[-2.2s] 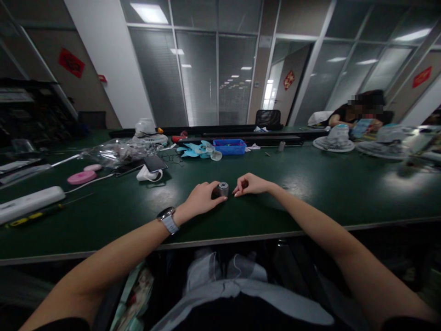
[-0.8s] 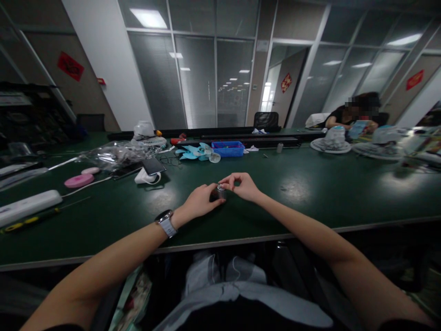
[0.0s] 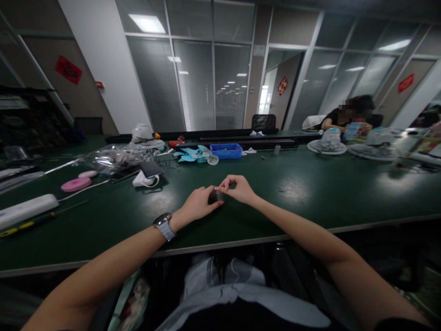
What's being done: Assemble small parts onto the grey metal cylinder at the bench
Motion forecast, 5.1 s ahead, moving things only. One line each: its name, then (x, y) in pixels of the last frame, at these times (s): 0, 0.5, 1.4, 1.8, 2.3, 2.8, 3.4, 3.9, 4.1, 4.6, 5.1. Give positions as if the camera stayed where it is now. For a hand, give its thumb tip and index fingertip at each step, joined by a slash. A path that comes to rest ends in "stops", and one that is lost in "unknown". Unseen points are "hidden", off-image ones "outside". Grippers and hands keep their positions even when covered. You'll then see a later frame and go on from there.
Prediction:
left hand: (223, 203)/(218, 195) (233, 214)/(221, 208) (252, 272)/(241, 266) (252, 273)/(240, 266) (251, 273)/(241, 270) stops
right hand: (217, 190)/(226, 191) (218, 189)/(227, 191) (199, 252)/(185, 247) (193, 261)/(173, 245) (193, 261)/(177, 246) (195, 262)/(182, 253) (195, 256)/(190, 246) (196, 258)/(190, 248) (196, 261)/(190, 249) (196, 263)/(179, 248) (195, 262)/(182, 249)

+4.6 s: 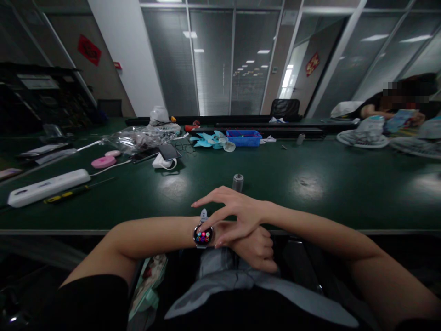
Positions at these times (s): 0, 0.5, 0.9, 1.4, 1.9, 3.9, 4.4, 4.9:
right hand: (219, 248)/(202, 231) (217, 247)/(204, 232) (217, 239)/(203, 226) (216, 242)/(200, 224) (216, 239)/(206, 227) (216, 230)/(215, 235) (218, 230)/(208, 236) (223, 207)/(227, 200)

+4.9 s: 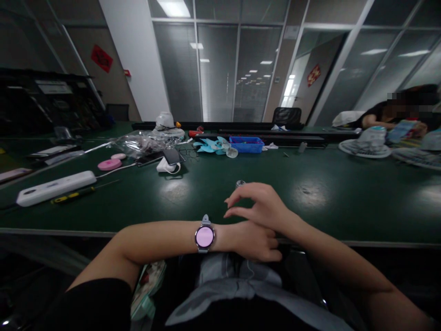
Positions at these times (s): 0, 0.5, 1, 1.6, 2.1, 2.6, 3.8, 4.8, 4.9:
left hand: (272, 256)/(272, 251) (277, 260)/(269, 256) (249, 184)/(241, 171) (247, 199)/(242, 182) (243, 195)/(240, 178) (244, 195)/(239, 179) (247, 195)/(240, 182) (245, 180)/(242, 168) (244, 180)/(243, 169)
right hand: (226, 213)/(230, 206) (241, 187)/(235, 175) (242, 191)/(240, 181) (244, 177)/(241, 176) (254, 187)/(250, 186) (254, 195)/(249, 189) (240, 179)/(239, 178) (240, 192)/(238, 179) (239, 193)/(238, 180)

